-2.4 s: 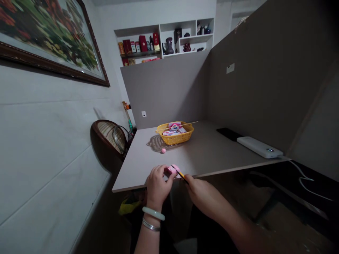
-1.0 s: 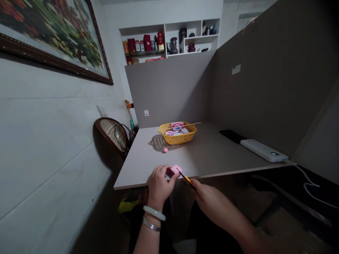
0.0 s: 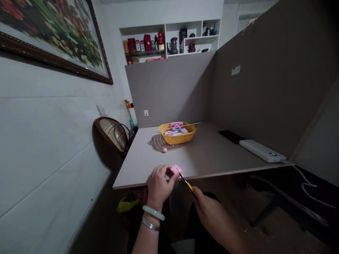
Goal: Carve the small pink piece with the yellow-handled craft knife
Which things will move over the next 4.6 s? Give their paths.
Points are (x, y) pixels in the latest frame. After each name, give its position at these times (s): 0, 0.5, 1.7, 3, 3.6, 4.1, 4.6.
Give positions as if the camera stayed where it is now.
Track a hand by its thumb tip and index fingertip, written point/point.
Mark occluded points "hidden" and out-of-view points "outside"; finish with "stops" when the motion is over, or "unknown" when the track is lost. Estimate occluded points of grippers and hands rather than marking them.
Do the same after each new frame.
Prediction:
yellow-handled craft knife: (189, 186) (186, 184) (187, 185) (185, 180) (183, 180) (186, 184) (187, 186)
right hand: (195, 195)/(189, 193) (191, 194)/(185, 191) (190, 195)/(185, 193) (189, 193)/(184, 190) (188, 191)/(183, 189) (190, 195)/(185, 193) (191, 196)/(187, 195)

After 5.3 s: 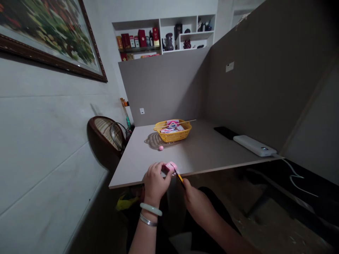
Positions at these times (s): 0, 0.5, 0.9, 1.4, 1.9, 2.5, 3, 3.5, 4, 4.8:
yellow-handled craft knife: (180, 177) (190, 187) (182, 176) (180, 174) (180, 174) (182, 176) (184, 177) (178, 172) stops
right hand: (185, 190)/(181, 189) (194, 197)/(191, 200) (186, 186)/(183, 187) (188, 188)/(181, 182) (187, 186)/(183, 187) stops

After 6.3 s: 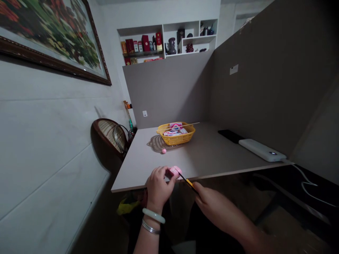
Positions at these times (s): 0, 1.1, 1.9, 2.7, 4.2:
right hand: (194, 193)/(189, 195) (193, 192)/(188, 193) (190, 191)/(185, 192) (191, 192)/(187, 194) (195, 200)/(190, 201)

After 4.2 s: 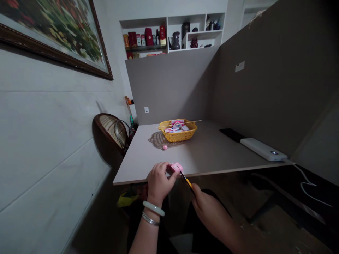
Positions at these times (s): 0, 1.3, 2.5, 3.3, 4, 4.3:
yellow-handled craft knife: (188, 182) (187, 183) (188, 181) (202, 210) (197, 176) (190, 176)
right hand: (195, 195)/(190, 195) (190, 194)/(188, 196) (193, 192)/(189, 195) (204, 221)/(198, 222) (201, 186)/(196, 187) (195, 185)/(191, 190)

